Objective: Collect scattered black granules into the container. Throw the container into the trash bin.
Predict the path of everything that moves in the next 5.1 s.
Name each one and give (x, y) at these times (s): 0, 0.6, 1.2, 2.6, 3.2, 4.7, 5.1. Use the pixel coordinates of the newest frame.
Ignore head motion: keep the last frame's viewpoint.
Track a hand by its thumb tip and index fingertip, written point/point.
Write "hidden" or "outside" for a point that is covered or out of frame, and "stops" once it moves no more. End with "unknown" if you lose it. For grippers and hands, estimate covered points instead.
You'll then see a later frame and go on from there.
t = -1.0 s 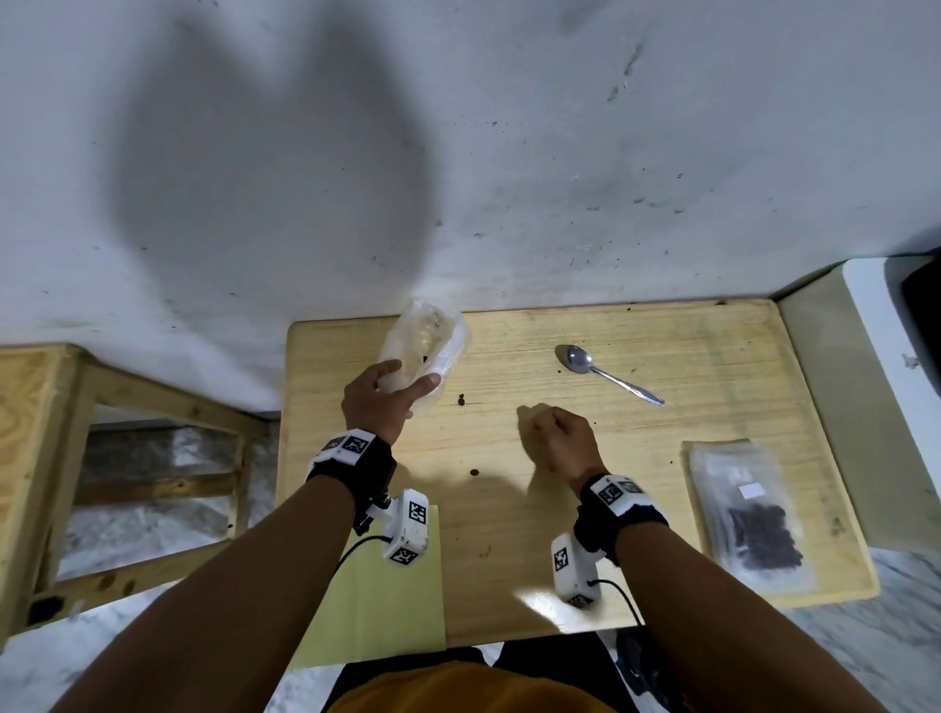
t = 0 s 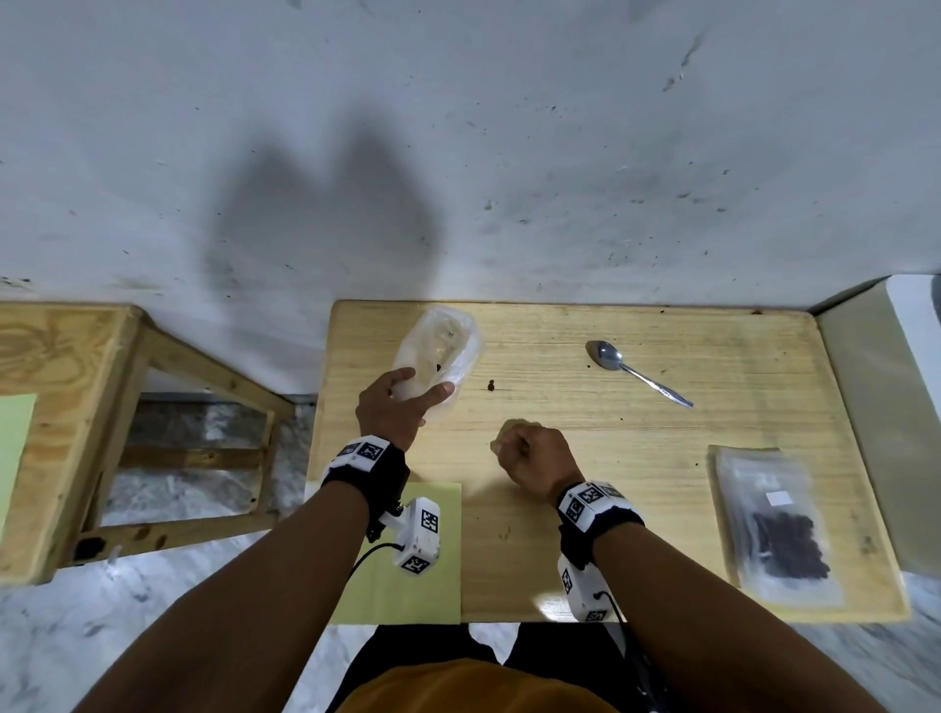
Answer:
translucent plastic container: (438, 354) (432, 344) (422, 337) (422, 337) (422, 331) outside outside
left hand: (453, 383)/(420, 372) (446, 373)/(416, 364) (437, 364)/(407, 355) (436, 364)/(406, 355) (437, 357)/(408, 348) outside outside/(846, 705)
right hand: (498, 446)/(503, 458) (493, 384)/(496, 393) (492, 388)/(495, 390) (492, 379)/(492, 376) (494, 376)/(490, 384) outside outside

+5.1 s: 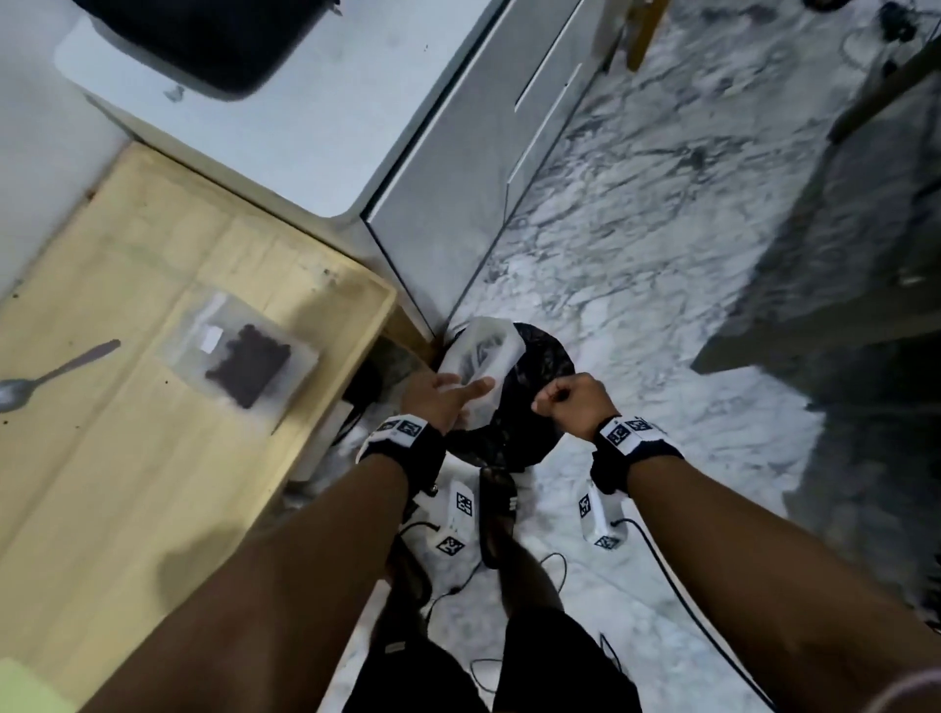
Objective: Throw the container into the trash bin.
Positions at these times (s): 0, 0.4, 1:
translucent plastic container: (481, 366) (486, 365) (484, 345)
left hand: (490, 377)/(463, 381) (497, 378)/(467, 382) (520, 372)/(494, 358)
right hand: (534, 406)/(541, 408) (524, 390)/(526, 382) (551, 400)/(545, 388)

